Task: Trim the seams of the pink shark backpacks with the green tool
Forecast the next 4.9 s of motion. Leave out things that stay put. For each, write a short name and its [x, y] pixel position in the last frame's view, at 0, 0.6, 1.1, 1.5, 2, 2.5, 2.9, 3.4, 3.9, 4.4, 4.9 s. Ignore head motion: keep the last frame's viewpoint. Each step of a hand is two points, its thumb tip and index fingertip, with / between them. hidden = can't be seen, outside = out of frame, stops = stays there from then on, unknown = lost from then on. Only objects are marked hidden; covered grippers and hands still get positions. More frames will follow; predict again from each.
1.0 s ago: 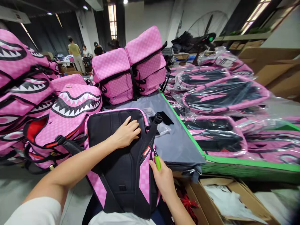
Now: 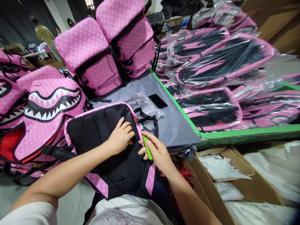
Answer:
pink shark backpack: [112, 150] [105, 152] [103, 150] [103, 150] [102, 148] [102, 148] [102, 147] [102, 148] [105, 152] [101, 173] [110, 203]
green pen-shaped tool: [148, 148] [148, 143] [143, 143] [143, 141] [144, 139] [143, 137] [143, 137] [144, 137] [146, 137] [144, 162] [118, 182]
left hand: [133, 142]/[132, 136] [128, 144]/[128, 143] [128, 143]/[127, 143] [128, 143]/[128, 142] [128, 142]/[128, 141] [129, 142]/[128, 141] [129, 141]/[128, 141] [129, 142]/[128, 141] [129, 142]/[127, 141] [121, 150]/[117, 142] [107, 172]/[103, 167]
right hand: [145, 139]/[141, 130] [142, 143]/[140, 137] [133, 139]/[135, 140] [134, 138]/[135, 139] [135, 136]/[135, 139] [134, 135]/[134, 138] [133, 135]/[134, 137] [134, 135]/[134, 138] [136, 137]/[136, 139] [133, 155]/[133, 143] [107, 171]/[101, 160]

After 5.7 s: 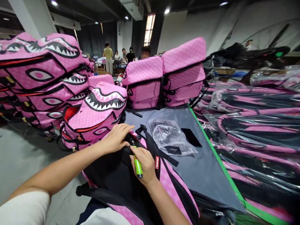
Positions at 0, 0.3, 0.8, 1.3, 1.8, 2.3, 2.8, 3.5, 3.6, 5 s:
pink shark backpack: [134, 178] [137, 185] [139, 183] [135, 180] [132, 177] [132, 175] [131, 171] [131, 169] [130, 169] [130, 166]
green pen-shaped tool: [137, 165] [143, 178] [147, 170] [143, 151] [139, 152] [137, 151] [134, 150] [135, 151] [136, 151] [139, 152]
left hand: [129, 142]/[134, 130] [134, 144]/[142, 129] [132, 149]/[142, 127] [133, 146]/[136, 127] [132, 144]/[136, 127] [131, 141]/[136, 127] [130, 140]/[136, 127] stops
right hand: [135, 156]/[132, 148] [136, 166]/[134, 158] [139, 164]/[139, 153] [136, 152]/[136, 149] [136, 153]/[132, 151] [135, 152]/[130, 150] [132, 150]/[130, 147] [132, 150]/[133, 147] stops

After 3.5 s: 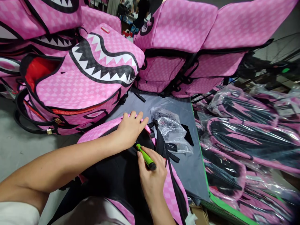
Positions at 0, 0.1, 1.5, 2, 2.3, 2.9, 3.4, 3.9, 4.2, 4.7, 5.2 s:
pink shark backpack: [134, 175] [133, 175] [132, 171] [132, 171] [131, 171] [129, 170] [130, 170] [130, 169] [129, 170] [129, 170] [132, 179]
left hand: [135, 133]/[147, 118] [135, 133]/[147, 118] [136, 132]/[147, 118] [135, 131]/[147, 118] [137, 128]/[147, 118] [137, 128]/[146, 118] [136, 129]/[146, 118] [136, 128]/[146, 118] [137, 126]/[145, 118] [136, 127]/[146, 117] [136, 128]/[146, 119]

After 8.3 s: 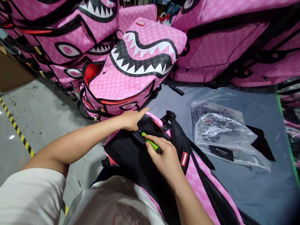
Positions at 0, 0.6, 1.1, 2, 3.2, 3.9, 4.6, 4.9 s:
pink shark backpack: [164, 169] [163, 166] [163, 167] [163, 167] [161, 168] [158, 166] [161, 154] [174, 159]
green pen-shaped tool: [151, 143] [148, 141] [150, 143] [149, 143] [147, 142] [149, 141] [263, 167] [268, 171]
left hand: [136, 128]/[148, 108] [136, 128]/[148, 108] [136, 128]/[148, 108] [136, 128]/[149, 108] [136, 128]/[148, 107] [136, 126]/[147, 106] [137, 130]/[150, 107] [151, 134]/[169, 110]
right hand: [146, 141]/[142, 135] [147, 143]/[141, 136] [146, 143]/[141, 136] [145, 143]/[140, 135] [145, 142]/[141, 135] [145, 142]/[143, 137] [237, 159]/[219, 151] [237, 162]/[221, 156]

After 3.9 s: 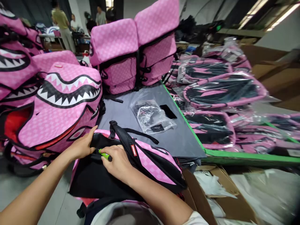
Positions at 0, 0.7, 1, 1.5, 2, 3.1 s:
pink shark backpack: [123, 170] [123, 158] [129, 156] [123, 161] [124, 169] [114, 162]
green pen-shaped tool: [106, 156] [174, 128] [176, 129] [148, 135] [128, 131] [133, 143]
small black card: [157, 129] [157, 128] [158, 131] [130, 135] [116, 137] hidden
left hand: [94, 148]/[97, 127] [96, 152]/[99, 126] [106, 148]/[111, 122] [107, 148]/[108, 124] [104, 144]/[103, 125] [102, 157]/[96, 134]
right hand: [103, 159]/[99, 155] [165, 130]/[158, 130] [165, 132]/[159, 133] [139, 133]/[138, 136] [119, 136]/[120, 139] [116, 149]/[112, 149]

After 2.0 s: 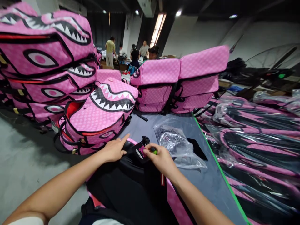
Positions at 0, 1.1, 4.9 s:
pink shark backpack: [138, 187] [133, 175] [168, 48]
green pen-shaped tool: [154, 151] [153, 166] [199, 198]
pink shark backpack: [97, 116] [97, 116] [113, 103]
left hand: [125, 153]/[129, 136] [119, 165]/[120, 142] [95, 87]/[88, 86]
right hand: [143, 152]/[143, 155] [134, 163]/[130, 162] [184, 186]/[177, 173]

